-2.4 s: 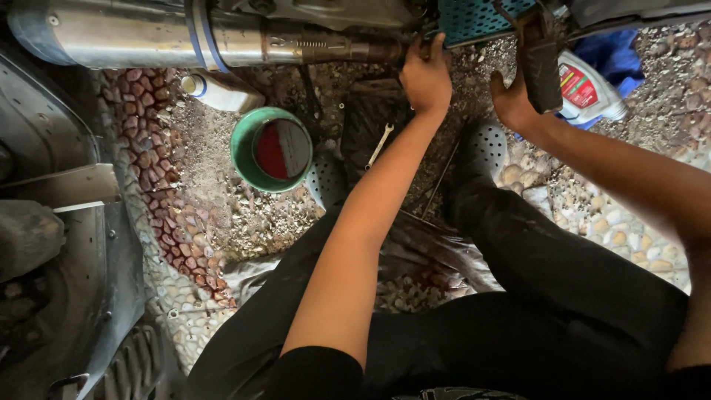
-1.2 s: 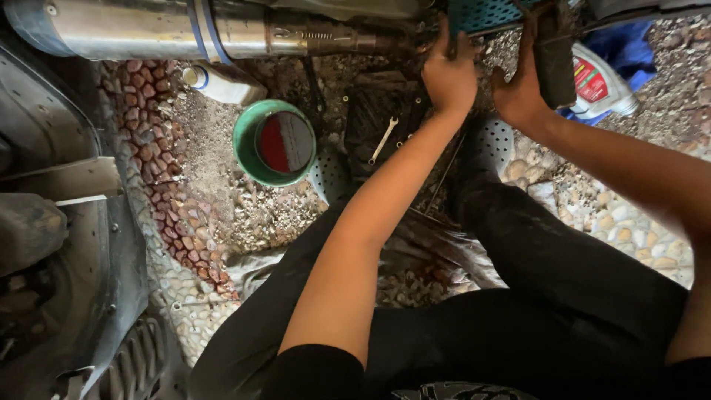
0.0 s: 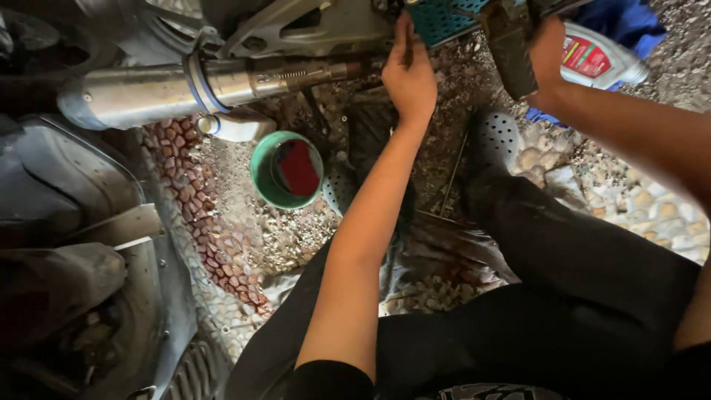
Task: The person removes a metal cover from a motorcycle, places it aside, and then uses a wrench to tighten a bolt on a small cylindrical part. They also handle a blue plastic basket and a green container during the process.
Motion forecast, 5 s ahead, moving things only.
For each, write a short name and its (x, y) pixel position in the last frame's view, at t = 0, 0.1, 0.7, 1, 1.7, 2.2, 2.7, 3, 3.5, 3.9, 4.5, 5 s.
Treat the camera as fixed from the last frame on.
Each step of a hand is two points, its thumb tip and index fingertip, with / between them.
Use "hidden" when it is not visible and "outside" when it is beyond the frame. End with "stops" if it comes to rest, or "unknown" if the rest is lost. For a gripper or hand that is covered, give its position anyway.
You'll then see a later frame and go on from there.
left hand: (415, 42)/(404, 17) (413, 41)/(400, 18) (416, 38)/(399, 5) (423, 38)/(397, 6) (410, 47)/(396, 13) (414, 39)/(396, 7) (417, 43)/(404, 5) (416, 44)/outside (373, 59)/(370, 38) (368, 8)/outside unknown
right hand: (501, 42)/outside (500, 39)/outside (485, 29)/outside (486, 26)/(495, 4) (489, 29)/(495, 12) (483, 45)/(485, 27) (505, 29)/(496, 14) (501, 23)/(502, 16) (494, 45)/(503, 22) (381, 123)/(372, 113) (391, 112)/(387, 45) (404, 107)/(399, 52)

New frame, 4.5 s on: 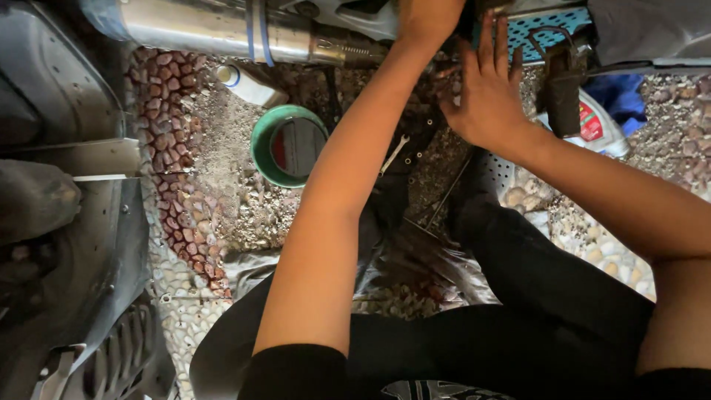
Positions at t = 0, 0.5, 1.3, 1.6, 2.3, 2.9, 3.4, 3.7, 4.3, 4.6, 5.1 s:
right hand: (444, 101)/(464, 38) (460, 99)/(479, 45) (488, 104)/(494, 81) (493, 107)/(494, 85) (500, 100)/(501, 85) (514, 94)/(512, 82) (508, 97)/(503, 86) (505, 96)/(499, 89) (483, 118)/(485, 112) (478, 167)/(482, 155) (461, 192)/(455, 180)

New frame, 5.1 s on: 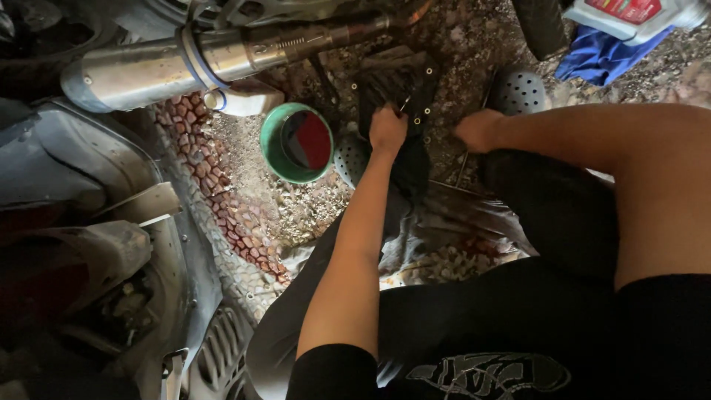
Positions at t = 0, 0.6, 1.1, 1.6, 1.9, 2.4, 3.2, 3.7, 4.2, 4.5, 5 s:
small cylindrical metal part: hidden hidden hidden (405, 111) (398, 99) (397, 95) (390, 117) (369, 169) (326, 126) (334, 206) (340, 207)
dark green cloth: (412, 169) (412, 169) (412, 169) (412, 169) (412, 169) (405, 170) (402, 194) (442, 199) (423, 143) (406, 167) (436, 185)
left hand: (405, 115)/(395, 112) (407, 125)/(400, 113) (402, 129)/(406, 116) (403, 118)/(404, 107) (395, 100)/(399, 90) (398, 95)/(398, 87) (399, 122)/(395, 111) (376, 183)/(368, 172) (330, 143)/(333, 131) (331, 216)/(320, 186) (340, 224)/(330, 203)
right hand: (473, 149)/(465, 137) (474, 122)/(468, 120) (469, 130)/(464, 126) (417, 125)/(416, 117) (404, 104)/(401, 91) (424, 172)/(415, 157) (394, 224)/(393, 214) (413, 198)/(424, 192) (388, 154)/(393, 132) (368, 168)/(361, 157) (397, 174)/(395, 150)

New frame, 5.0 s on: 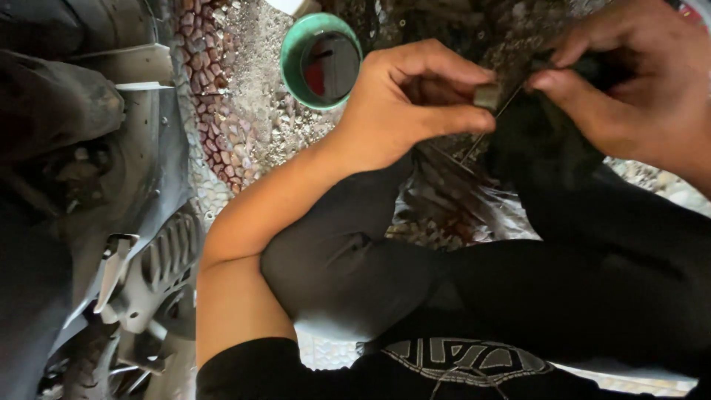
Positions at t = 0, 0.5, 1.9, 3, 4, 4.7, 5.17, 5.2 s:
small cylindrical metal part: (485, 97) (504, 122) (496, 137) (495, 137) (503, 110) (506, 93) (498, 118) (499, 118)
dark green cloth: (550, 128) (545, 81) (535, 98) (540, 92) (521, 146) (540, 102) (528, 89) (530, 87)
left hand: (471, 119)/(475, 88) (489, 140)/(497, 103) (483, 154)/(499, 123) (483, 158)/(497, 128) (494, 132)/(503, 85) (490, 115)/(498, 78) (483, 135)/(493, 102) (484, 138)/(494, 104)
right hand: (548, 86)/(572, 51) (559, 163)/(518, 141) (549, 162)/(510, 146) (524, 166)/(496, 149) (515, 132)/(498, 99) (571, 95)/(580, 72) (536, 117)/(519, 113) (539, 114)/(521, 111)

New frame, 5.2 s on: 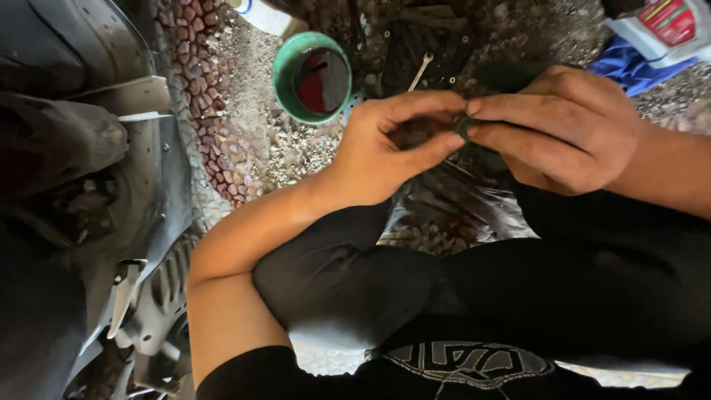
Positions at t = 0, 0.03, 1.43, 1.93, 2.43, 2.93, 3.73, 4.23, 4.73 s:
small cylindrical metal part: (463, 126) (464, 126) (462, 139) (459, 143) (457, 149) (461, 146) (454, 148) (452, 140) (447, 125)
dark green cloth: (495, 94) (497, 93) (488, 110) (497, 97) (498, 96) (505, 106) (499, 102) (503, 99) (480, 116)
left hand: (452, 143)/(458, 110) (453, 145)/(459, 113) (456, 163)/(461, 125) (453, 168)/(461, 128) (456, 172)/(461, 136) (463, 173)/(465, 138) (456, 168)/(461, 133) (452, 158)/(450, 118) (445, 143)/(440, 108)
right hand: (498, 122)/(479, 119) (501, 118)/(481, 117) (513, 121)/(494, 120) (517, 141)/(491, 136) (515, 130)/(493, 130) (523, 131)/(488, 133) (515, 158)/(475, 139) (507, 159)/(464, 141) (515, 129)/(470, 121)

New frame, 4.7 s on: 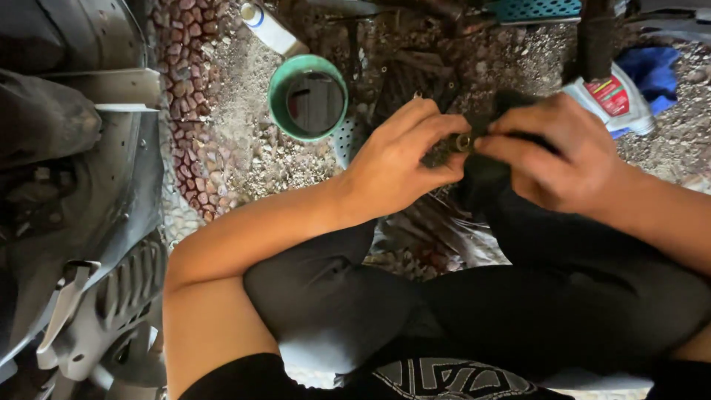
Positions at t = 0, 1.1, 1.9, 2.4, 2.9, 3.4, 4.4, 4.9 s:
small cylindrical metal part: (462, 142) (481, 129) (476, 131) (480, 125) (482, 127) (480, 128) stops
dark green cloth: (491, 139) (488, 170) (502, 104) (491, 147) (508, 110) (512, 108) (506, 115) (504, 116)
left hand: (458, 158)/(464, 124) (474, 144)/(479, 107) (468, 144)/(472, 114) (468, 143)/(473, 113) (470, 145)/(475, 118) (471, 145)/(478, 117) (466, 145)/(473, 118) (464, 147)/(463, 110)
right hand: (516, 155)/(485, 140) (493, 137)/(495, 116) (483, 146)/(492, 132) (523, 135)/(503, 135) (523, 145)/(495, 137) (503, 143)/(485, 141) (528, 140)/(504, 134) (519, 137)/(494, 135)

